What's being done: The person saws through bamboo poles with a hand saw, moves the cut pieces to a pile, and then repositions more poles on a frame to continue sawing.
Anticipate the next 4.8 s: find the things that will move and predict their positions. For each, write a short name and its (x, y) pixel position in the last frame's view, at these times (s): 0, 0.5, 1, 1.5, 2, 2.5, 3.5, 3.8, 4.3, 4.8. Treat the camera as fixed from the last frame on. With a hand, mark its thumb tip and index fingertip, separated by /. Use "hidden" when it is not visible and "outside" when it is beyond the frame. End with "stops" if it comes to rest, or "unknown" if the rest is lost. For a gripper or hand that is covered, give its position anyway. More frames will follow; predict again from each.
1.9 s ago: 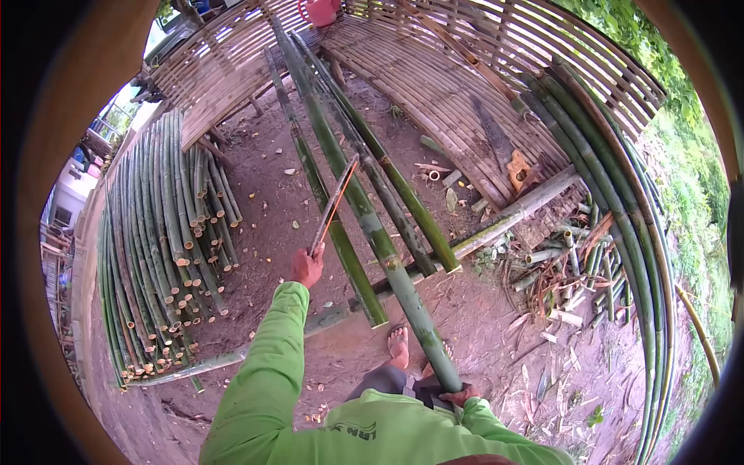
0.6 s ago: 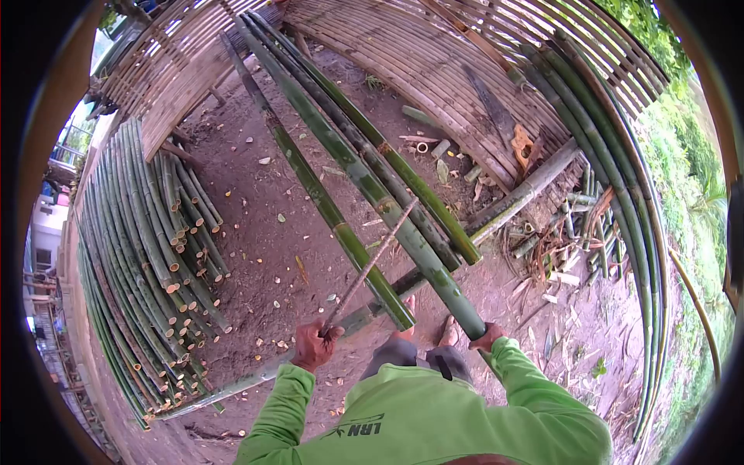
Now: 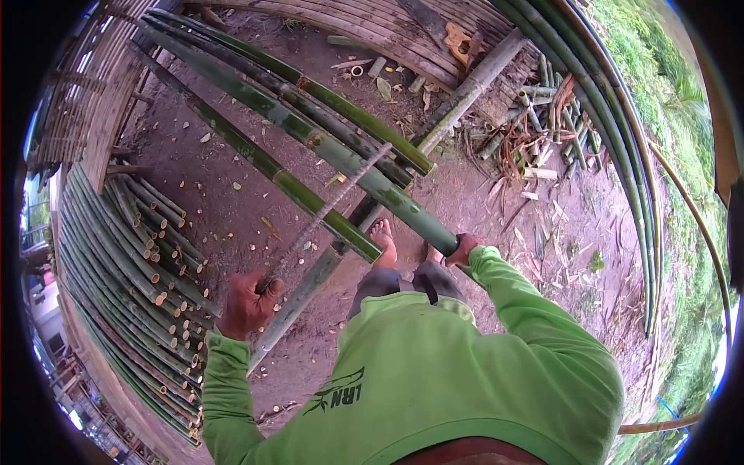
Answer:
bow saw with orange blade: (329, 209) (378, 209) (401, 221) (420, 205) (406, 205) (448, 209) (463, 247) (459, 257) (457, 271) (456, 274)
thick green bamboo pole: (312, 137) (312, 138) (314, 136) (316, 136) (319, 136) (341, 148) (356, 161) (354, 162) (356, 163) (346, 162)
left hand: (283, 281)/(264, 291) (326, 237)/(306, 229) (361, 281)/(344, 289) (385, 257)/(367, 263) (379, 247)/(363, 256) (419, 257)/(408, 264) (447, 292)/(435, 301) (442, 307)/(431, 314) (443, 319)/(434, 327) (439, 326)/(430, 332)
right hand: (449, 264)/(455, 247) (451, 263)/(456, 246) (453, 263)/(458, 244) (454, 263)/(458, 250) (455, 263)/(459, 251) (481, 279)/(484, 263) (461, 254)/(463, 243) stops

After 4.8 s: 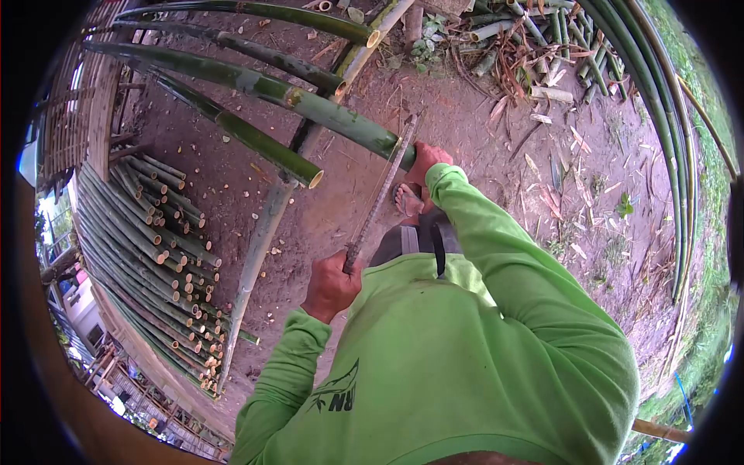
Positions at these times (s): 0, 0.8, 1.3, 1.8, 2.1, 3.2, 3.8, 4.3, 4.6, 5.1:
bow saw with orange blade: (385, 188) (397, 163) (380, 197) (380, 201) (396, 155) (413, 136) (400, 155) (399, 154) (395, 186) (407, 141)
thick green bamboo pole: (262, 85) (259, 92) (259, 91) (258, 92) (261, 93) (268, 89) (266, 90) (260, 90) (262, 98) (263, 101)
left hand: (360, 257)/(351, 265) (381, 223)/(370, 231) (365, 271)/(348, 279) (368, 283)/(347, 287) (379, 228)/(373, 223) (374, 204)/(366, 203) (373, 223)/(370, 217) (374, 222)/(369, 219) (375, 269)/(370, 263) (385, 205)/(379, 203)
right hand: (417, 167)/(419, 151) (407, 175)/(414, 156) (414, 172)/(417, 156) (405, 175)/(417, 155) (412, 172)/(417, 159) (413, 175)/(415, 157) (415, 172)/(418, 157) (405, 182)/(416, 160) (423, 171)/(425, 159) (417, 182)/(420, 164)

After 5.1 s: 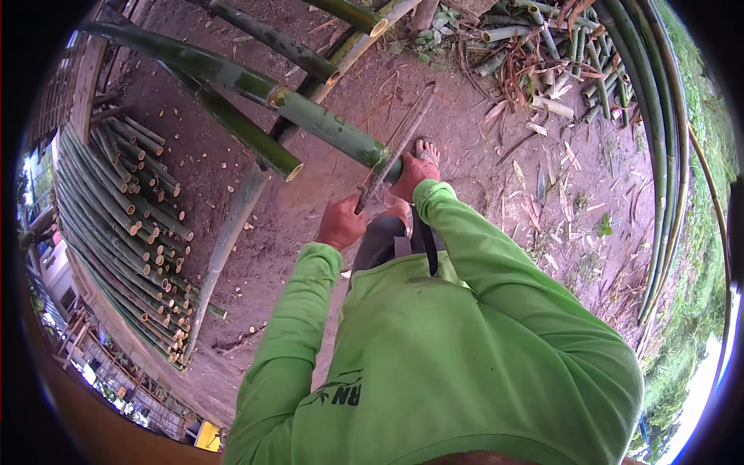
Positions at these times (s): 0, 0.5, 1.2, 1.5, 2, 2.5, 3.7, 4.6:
bow saw with orange blade: (396, 145) (375, 192) (395, 160) (402, 150) (412, 131) (392, 177) (387, 187) (392, 183)
thick green bamboo pole: (246, 81) (236, 92) (246, 80) (248, 62) (265, 53) (248, 56) (259, 48) (256, 46)
left hand: (363, 210)/(357, 208) (344, 268)/(340, 263) (349, 226)/(343, 224) (378, 218)/(376, 215) (394, 197)/(384, 191) (363, 245)/(362, 238) (352, 262)/(351, 255) (358, 265)/(356, 256)
right hand: (400, 187)/(406, 167) (398, 185)/(404, 163) (401, 182)/(413, 165) (410, 162)/(423, 148) (417, 158)/(432, 140) (417, 156)/(431, 138) (425, 156)/(437, 132) (431, 154)/(441, 132)

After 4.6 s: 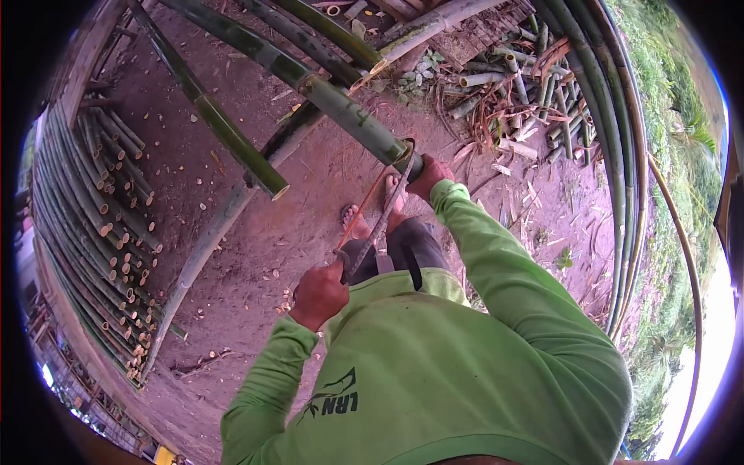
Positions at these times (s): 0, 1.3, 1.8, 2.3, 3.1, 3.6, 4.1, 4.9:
bow saw with orange blade: (378, 207) (252, 233) (238, 215) (235, 185) (176, 135) (150, 169) (150, 158) (164, 141)
thick green bamboo pole: (279, 63) (212, 34) stops
tapered green bamboo pole: hidden (362, 132) (341, 101) (291, 88) outside outside (219, 15) (256, 42)
left hand: (341, 280)/(340, 272) (292, 325)/(289, 338) (284, 312)/(279, 326) (277, 285)/(273, 297) (202, 202)/(197, 218) (172, 232)/(169, 245) (169, 222)/(165, 236) (191, 227)/(185, 242)
right hand: (410, 186)/(420, 166) (437, 182)/(453, 142) (443, 207)/(442, 188) (454, 225)/(453, 203) (291, 87)/(308, 39) (181, 8)/outside (330, 137)/(361, 93) (398, 165)/(420, 151)

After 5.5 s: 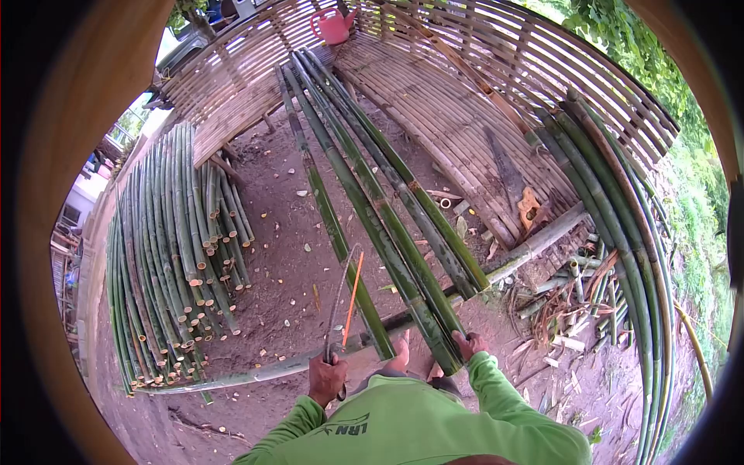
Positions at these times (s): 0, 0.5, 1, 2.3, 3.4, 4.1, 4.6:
bow saw with orange blade: (344, 301) (330, 295) (358, 286) (463, 309) (480, 316) (482, 317) (461, 335)
tapered green bamboo pole: (395, 230) (396, 232) (410, 259) (425, 274) (439, 280) stops
left hand: (342, 362)/(335, 368) (328, 356)/(320, 362) (335, 355)/(326, 358) (426, 336)/(423, 334) (443, 346)/(438, 345) (447, 341)/(442, 340) (417, 367)/(412, 365)
right hand: (455, 333)/(467, 340) (446, 309)/(454, 309) (443, 313)/(457, 310) (453, 315)/(454, 324) (462, 344)/(469, 340) (460, 342)/(471, 339) (456, 340)/(473, 335)

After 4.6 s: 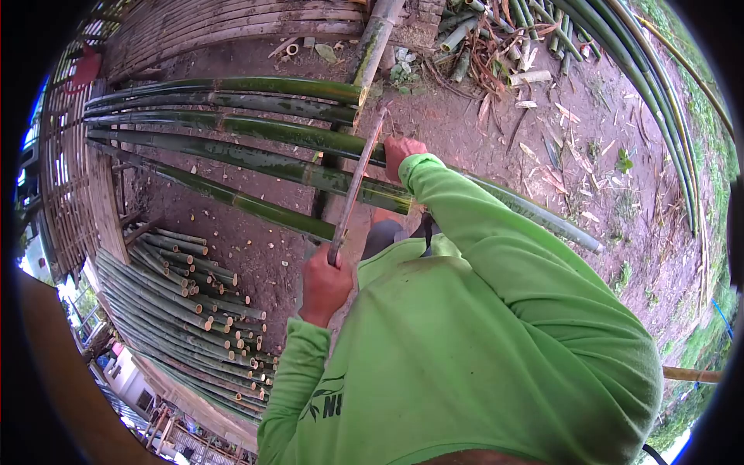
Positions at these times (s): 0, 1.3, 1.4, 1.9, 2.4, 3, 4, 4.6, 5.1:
bow saw with orange blade: (359, 183) (376, 128) (376, 131) (376, 136) (374, 141) (379, 133) (378, 139) (373, 147) (372, 154)
tapered green bamboo pole: (305, 137) (307, 132) (306, 135) (310, 134) (303, 137) (307, 138) (305, 140) (287, 142) (280, 145)
left hand: (342, 259)/(334, 262) (359, 195)/(356, 196) (359, 195)/(356, 196) (359, 187)/(356, 188) (362, 201)/(355, 203) (366, 174)/(363, 175) (367, 187)/(364, 188) (368, 201)/(368, 195) (364, 203)/(364, 200)
right hand: (381, 174)/(396, 152) (394, 165)/(399, 153) (388, 167)/(397, 154) (393, 165)/(397, 158) (396, 165)/(395, 155) (394, 166)/(397, 158) (388, 167)/(395, 157) (382, 179)/(393, 157) (386, 180)/(389, 162)

